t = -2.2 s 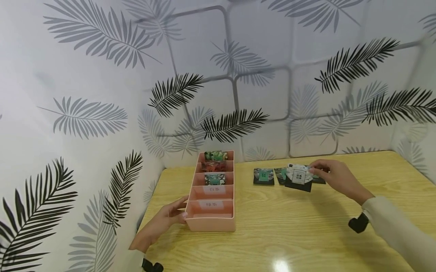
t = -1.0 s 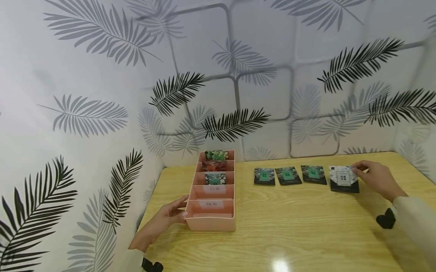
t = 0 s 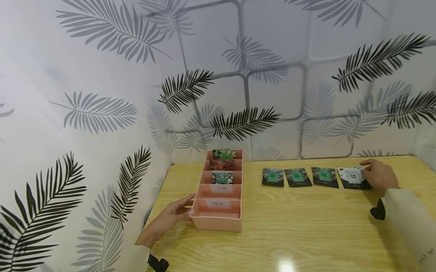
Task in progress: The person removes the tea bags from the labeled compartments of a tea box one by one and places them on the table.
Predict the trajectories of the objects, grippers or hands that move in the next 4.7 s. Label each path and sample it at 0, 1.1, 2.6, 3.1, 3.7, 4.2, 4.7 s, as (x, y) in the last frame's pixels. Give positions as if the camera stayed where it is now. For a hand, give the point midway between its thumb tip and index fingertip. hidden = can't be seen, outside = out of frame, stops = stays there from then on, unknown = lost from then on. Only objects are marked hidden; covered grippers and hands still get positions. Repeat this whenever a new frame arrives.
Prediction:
teal tea bag with white flowers: (222, 179) (222, 179) (222, 179) (222, 179) (220, 179) (219, 180) (223, 169)
right hand: (351, 165) (319, 157) (247, 164) (232, 174) (228, 174) (228, 175) (233, 161)

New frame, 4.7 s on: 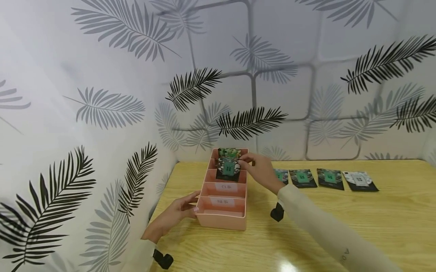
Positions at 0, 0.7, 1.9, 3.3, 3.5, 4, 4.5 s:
teal tea bag with white flowers: (228, 168) (252, 172) (283, 203) (283, 203) (272, 204) stops
right hand: (239, 160) (261, 161) (286, 190) (284, 186) (283, 185) (276, 181) (263, 174)

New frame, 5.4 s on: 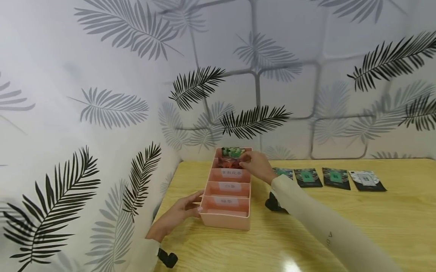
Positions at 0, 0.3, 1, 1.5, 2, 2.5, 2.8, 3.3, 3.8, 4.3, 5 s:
red and black tea bag: (229, 163) (226, 164) (225, 163) (224, 163) (224, 163) (229, 159) (233, 156) (248, 160) (259, 165) (275, 173) (301, 189)
right hand: (239, 159) (234, 159) (232, 159) (229, 159) (229, 161) (236, 151) (241, 147) (255, 151) (264, 156) (280, 162) (302, 175)

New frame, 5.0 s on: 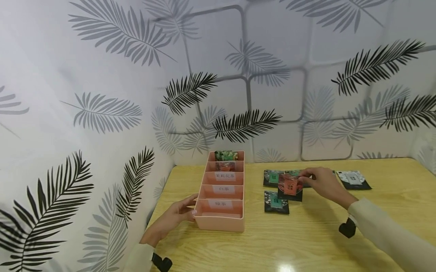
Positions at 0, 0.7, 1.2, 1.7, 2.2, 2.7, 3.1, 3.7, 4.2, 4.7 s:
red and black tea bag: (290, 187) (307, 200) (307, 202) (308, 201) (302, 201) stops
right hand: (293, 175) (306, 186) (305, 188) (305, 185) (300, 180) (282, 172) (264, 166) (238, 160) (230, 160) (227, 165)

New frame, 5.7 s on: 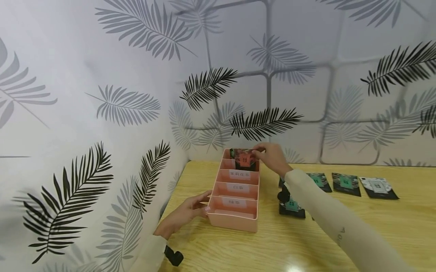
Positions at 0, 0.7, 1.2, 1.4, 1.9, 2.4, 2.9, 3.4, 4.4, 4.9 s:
red and black tea bag: (245, 160) (261, 160) (281, 166) (289, 170) (310, 179) (340, 190) (359, 202) (363, 210) (360, 210) (357, 209)
right hand: (250, 150) (267, 150) (285, 155) (292, 158) (313, 166) (341, 175) (357, 185) (357, 193) (352, 188) (337, 178)

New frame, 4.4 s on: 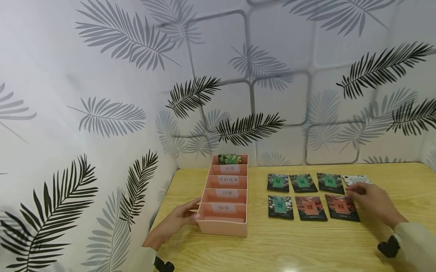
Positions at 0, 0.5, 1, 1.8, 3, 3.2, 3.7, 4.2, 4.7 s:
green leafy tea bag: (230, 159) (230, 159) (230, 159) (230, 159) (230, 158) (230, 158) (239, 151) (249, 153) (273, 164)
right hand: (335, 187) (321, 177) (295, 168) (249, 158) (236, 158) (236, 155) (244, 145) (254, 146) (277, 156)

